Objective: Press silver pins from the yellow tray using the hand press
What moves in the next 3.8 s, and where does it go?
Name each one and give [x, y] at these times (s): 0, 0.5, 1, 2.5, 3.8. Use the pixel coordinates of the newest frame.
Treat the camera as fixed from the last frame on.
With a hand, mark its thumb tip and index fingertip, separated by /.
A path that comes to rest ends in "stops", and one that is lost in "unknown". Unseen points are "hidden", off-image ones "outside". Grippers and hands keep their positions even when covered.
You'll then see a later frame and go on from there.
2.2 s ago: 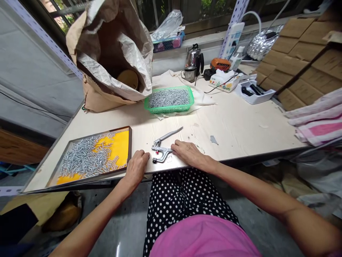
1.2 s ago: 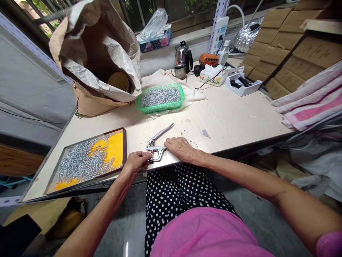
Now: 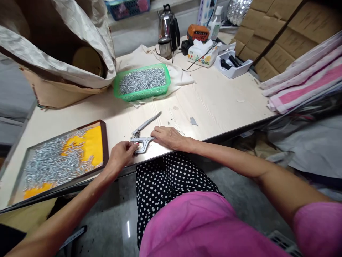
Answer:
left hand: [138, 145]/[136, 151] [175, 141]/[177, 141] [150, 137]/[149, 137] [143, 152]/[135, 155] [153, 143]/[150, 131]
right hand: [153, 140]/[153, 139] [190, 110]/[188, 113] [168, 134]/[166, 133] [155, 139]/[155, 140] [159, 141]/[160, 131]

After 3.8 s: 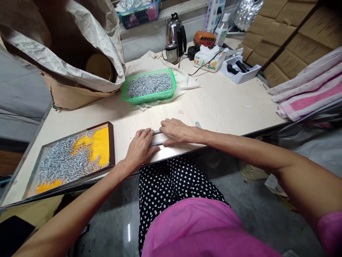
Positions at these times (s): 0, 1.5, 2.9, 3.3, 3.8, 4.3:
left hand: [157, 146]/[155, 134] [175, 152]/[172, 140] [126, 148]/[126, 151] [136, 145]/[134, 148] [140, 146]/[141, 148] [143, 148]/[142, 150]
right hand: [164, 144]/[164, 134] [140, 151]/[144, 151] [156, 145]/[156, 141] [161, 139]/[159, 140] stops

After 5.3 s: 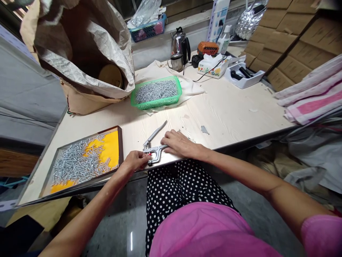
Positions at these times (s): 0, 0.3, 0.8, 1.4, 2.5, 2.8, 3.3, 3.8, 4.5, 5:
silver hand press pliers: [156, 145] [156, 145] [156, 146] [161, 143] [155, 144] [156, 138] stops
left hand: [155, 156]/[147, 164] [156, 156]/[147, 164] [148, 153]/[144, 163] [164, 147]/[163, 138] [152, 153]/[147, 158] [138, 154]/[138, 158] [116, 111]/[117, 111] [107, 162]/[106, 165] [106, 158]/[108, 161] [106, 160]/[109, 161]
right hand: [164, 149]/[162, 143] [167, 150]/[157, 131] [165, 146]/[165, 136] [169, 146]/[168, 138] [164, 144]/[164, 145] [165, 139]/[165, 140] stops

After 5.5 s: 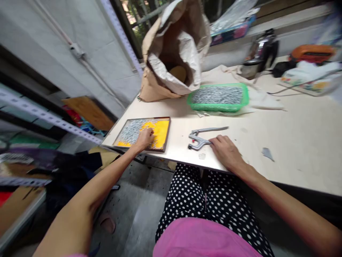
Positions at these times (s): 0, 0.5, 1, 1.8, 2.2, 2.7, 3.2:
silver hand press pliers: [201, 139] [198, 139] [198, 139] [198, 140] [197, 142] [199, 145] [199, 147]
left hand: [153, 135]/[155, 135] [181, 143]/[180, 146] [192, 142]/[188, 147] [199, 151]/[189, 151] [199, 152]/[189, 152] [201, 154]/[189, 154] [203, 157]/[190, 156]
right hand: [212, 145]/[210, 144] [209, 144]/[208, 145] [208, 143]/[208, 144] [209, 143]/[208, 145] [204, 129]/[202, 130] [205, 130]/[205, 132] [209, 156]/[203, 133]

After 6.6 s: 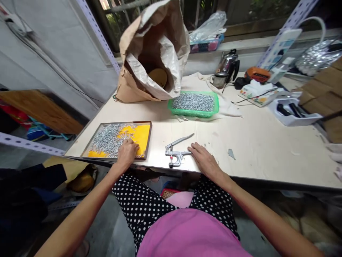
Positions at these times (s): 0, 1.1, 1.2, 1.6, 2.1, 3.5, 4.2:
silver hand press pliers: [177, 152] [177, 145] [182, 140] [182, 139] [183, 137] [182, 141] [180, 144]
left hand: [138, 146]/[139, 151] [166, 159]/[167, 159] [168, 162]/[171, 162] [175, 158]/[179, 158] [174, 156]/[180, 156] [167, 146]/[168, 149] [176, 148]/[170, 154]
right hand: [194, 155]/[187, 149] [169, 152]/[170, 154] [172, 145]/[173, 147] [174, 143]/[174, 144] [169, 140]/[168, 141] [191, 146]/[191, 148] [189, 147]/[188, 149]

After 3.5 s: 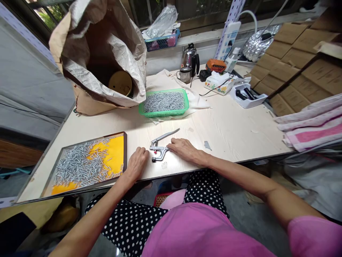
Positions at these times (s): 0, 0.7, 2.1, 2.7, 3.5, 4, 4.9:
silver hand press pliers: [161, 146] [160, 150] [162, 154] [164, 156] [165, 156] [164, 155] [157, 152]
left hand: [146, 156]/[148, 158] [156, 156]/[151, 163] [161, 165]/[154, 170] [162, 169]/[155, 174] [166, 162]/[163, 151] [169, 155]/[167, 153] [121, 167]/[123, 169]
right hand: [171, 149]/[171, 150] [169, 151]/[169, 153] [166, 140]/[163, 142] [173, 163]/[165, 142] [172, 161]/[170, 149] [172, 154]/[173, 151] [155, 161]/[155, 163]

